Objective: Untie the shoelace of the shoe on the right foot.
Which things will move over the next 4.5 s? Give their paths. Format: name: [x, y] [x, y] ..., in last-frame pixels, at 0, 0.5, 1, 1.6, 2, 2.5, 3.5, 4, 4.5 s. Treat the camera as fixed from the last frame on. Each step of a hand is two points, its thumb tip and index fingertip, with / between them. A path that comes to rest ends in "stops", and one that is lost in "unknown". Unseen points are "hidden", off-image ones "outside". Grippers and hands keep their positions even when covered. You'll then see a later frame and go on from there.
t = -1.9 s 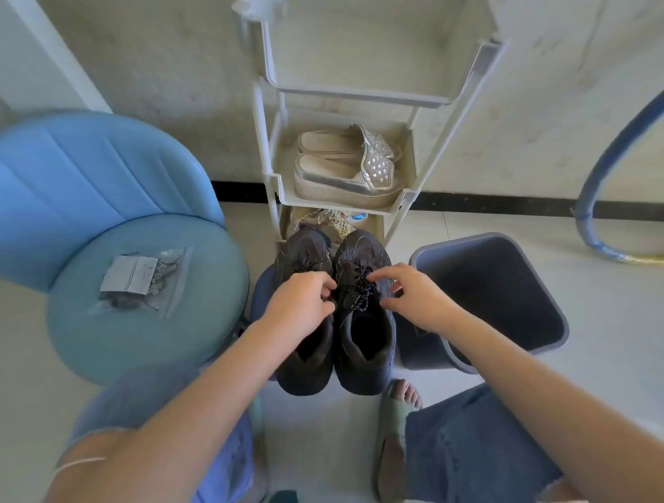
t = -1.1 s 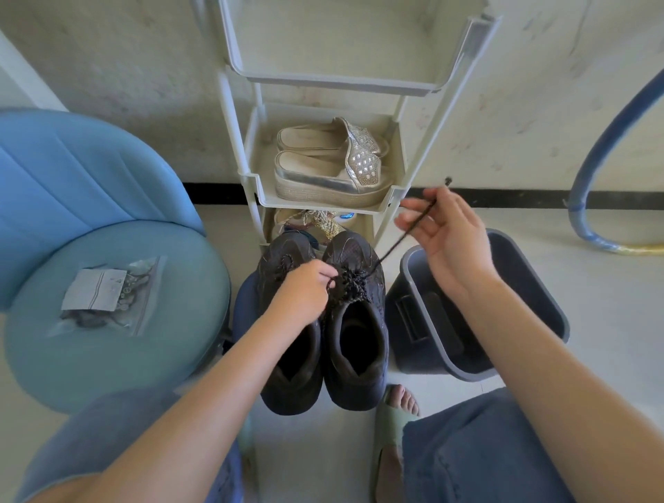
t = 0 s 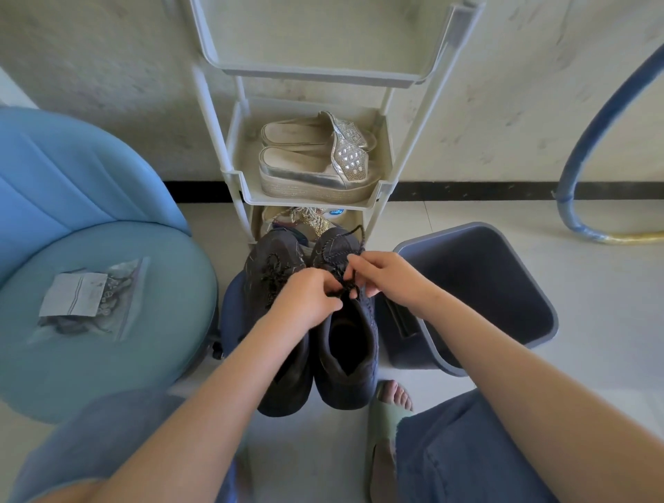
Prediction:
left hand: [333, 302]/[341, 293] [328, 258]/[320, 273] [270, 243]/[249, 198] [345, 302]/[326, 275] [336, 294]/[326, 281] [340, 295]/[328, 283] [338, 294]/[324, 299] [342, 290]/[326, 291] [341, 294]/[327, 293]
right hand: [348, 254]/[349, 280] [385, 246]/[384, 264] [427, 219]/[419, 209] [340, 282]/[340, 276] [357, 258]/[355, 265] [372, 245]/[369, 250] [336, 278]/[334, 277] [340, 272]/[333, 266] [336, 280]/[314, 283]

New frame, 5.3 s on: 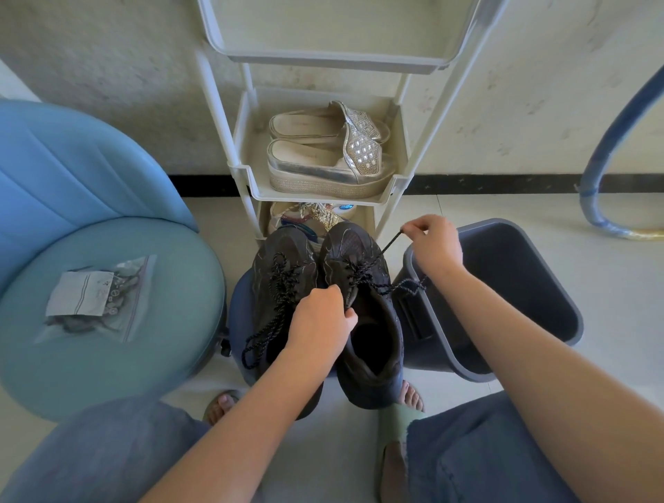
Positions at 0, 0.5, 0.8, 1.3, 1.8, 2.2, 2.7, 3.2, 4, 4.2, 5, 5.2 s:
left hand: [351, 301]/[339, 303] [349, 303]/[336, 305] [350, 303]/[336, 304] [364, 278]/[368, 261] [326, 259]/[334, 264] [368, 277]/[370, 273] [376, 278]/[383, 271] [365, 280]/[369, 277] [369, 278]/[371, 273] [367, 271]/[360, 271] [371, 279]/[364, 278] [282, 218]/[284, 219]
right hand: [410, 222]/[404, 224] [379, 233]/[363, 220] [351, 286]/[346, 284] [364, 297]/[386, 298] [377, 315]/[396, 312] [376, 314]/[389, 312] [379, 310]/[391, 305] [379, 312]/[385, 302] [380, 313]/[379, 297] [379, 313]/[378, 292] [379, 310]/[382, 301] [388, 313]/[389, 311]

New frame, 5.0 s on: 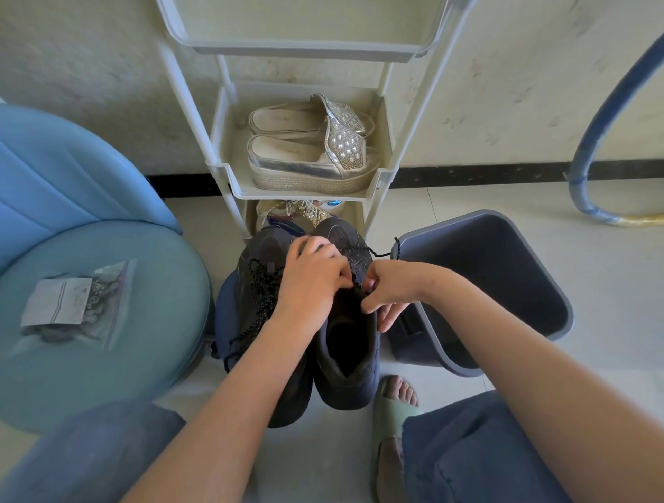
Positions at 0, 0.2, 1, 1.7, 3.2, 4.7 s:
black shoelace: [355, 262] [344, 264] [340, 272] [344, 270] [350, 273] [358, 268]
left hand: [356, 277]/[350, 276] [261, 217]/[265, 218] [342, 299]/[334, 269] [336, 314]/[314, 237] [331, 313]/[326, 279] [329, 313]/[327, 291]
right hand: [365, 308]/[368, 299] [374, 311]/[376, 309] [342, 267]/[343, 253] [338, 273]/[333, 270] [332, 280]/[337, 280] [366, 219]/[360, 224]

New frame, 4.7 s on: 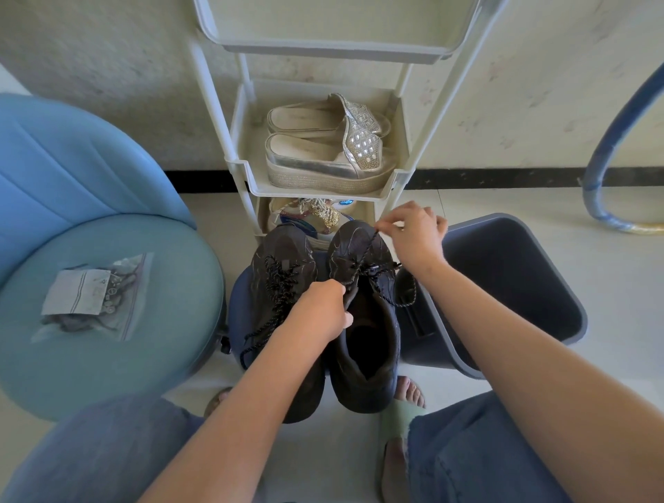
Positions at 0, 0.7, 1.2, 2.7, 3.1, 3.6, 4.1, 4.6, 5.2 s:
black shoelace: [371, 268] [371, 272] [371, 272] [359, 264] [367, 264] [368, 265] [357, 261] [366, 266] [364, 268]
left hand: [344, 312]/[341, 289] [351, 312]/[332, 271] [348, 310]/[335, 299] [327, 257]/[338, 258] [357, 253]/[360, 265] [375, 268]/[354, 279] [322, 225]/[333, 232] [352, 266]/[356, 265] [359, 273]/[355, 276]
right hand: [381, 219]/[376, 224] [340, 265]/[354, 272] [348, 258]/[362, 262] [384, 300]/[384, 301] [383, 302]/[384, 298] [382, 305]/[382, 302] stops

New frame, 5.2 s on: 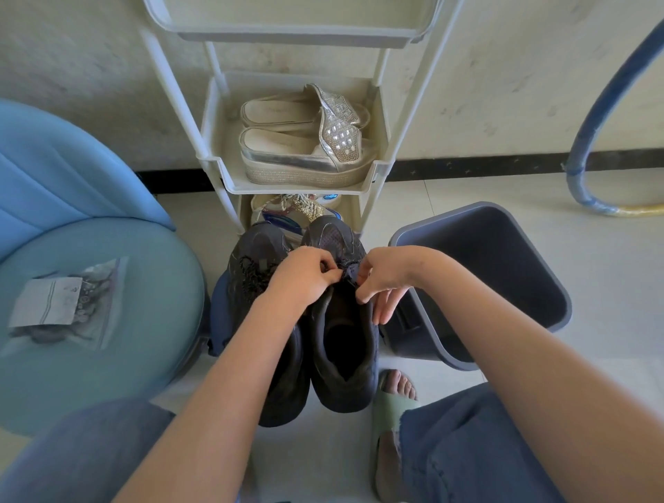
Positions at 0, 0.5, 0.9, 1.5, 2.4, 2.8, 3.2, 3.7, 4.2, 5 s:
black shoelace: [347, 263] [337, 257] [338, 257] [347, 260] [338, 274] [340, 274] [336, 265] [330, 270] stops
left hand: [341, 269]/[338, 272] [294, 231]/[307, 240] [272, 227]/[291, 238] [341, 262]/[336, 265] [342, 279]/[328, 274] [320, 280]/[310, 284] [309, 280]/[307, 278] [312, 279]/[311, 286] [311, 279]/[310, 282] [314, 279]/[311, 288]
right hand: [363, 300]/[363, 298] [362, 300]/[366, 303] [362, 301]/[366, 304] [363, 299]/[365, 304] [334, 274]/[331, 273] [331, 272]/[332, 269] [345, 260]/[333, 247] [319, 271]/[327, 265] [318, 268]/[322, 259] [314, 275]/[321, 267]

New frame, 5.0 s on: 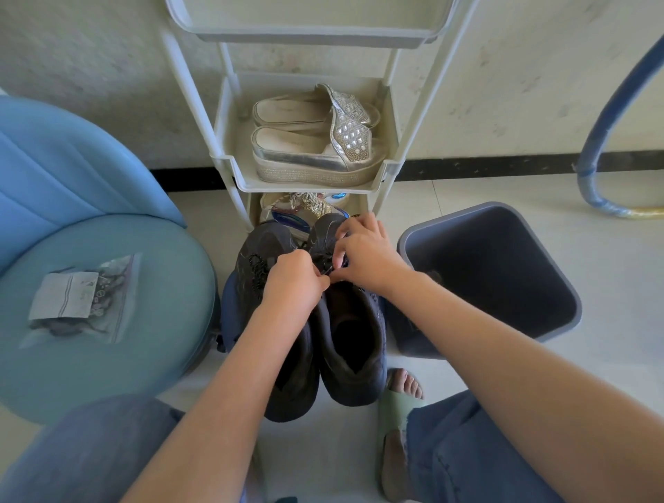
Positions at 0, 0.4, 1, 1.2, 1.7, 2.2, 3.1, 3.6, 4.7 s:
black shoelace: [338, 268] [352, 255] [339, 264] [355, 256] [337, 266] [357, 262] [345, 253] [334, 250] [352, 256]
left hand: [324, 276]/[321, 285] [319, 278]/[318, 280] [321, 274]/[318, 284] [320, 275]/[319, 282] [321, 276]/[318, 287] [334, 263]/[326, 261] [312, 234]/[319, 241] [284, 216]/[296, 228] [353, 265]/[348, 250]
right hand: [324, 273]/[331, 265] [373, 220]/[379, 215] [332, 260]/[338, 255] [376, 220]/[383, 219] [322, 273]/[330, 266] [371, 232]/[383, 232] [367, 279]/[377, 281] [364, 281]/[372, 283] [364, 279]/[369, 282]

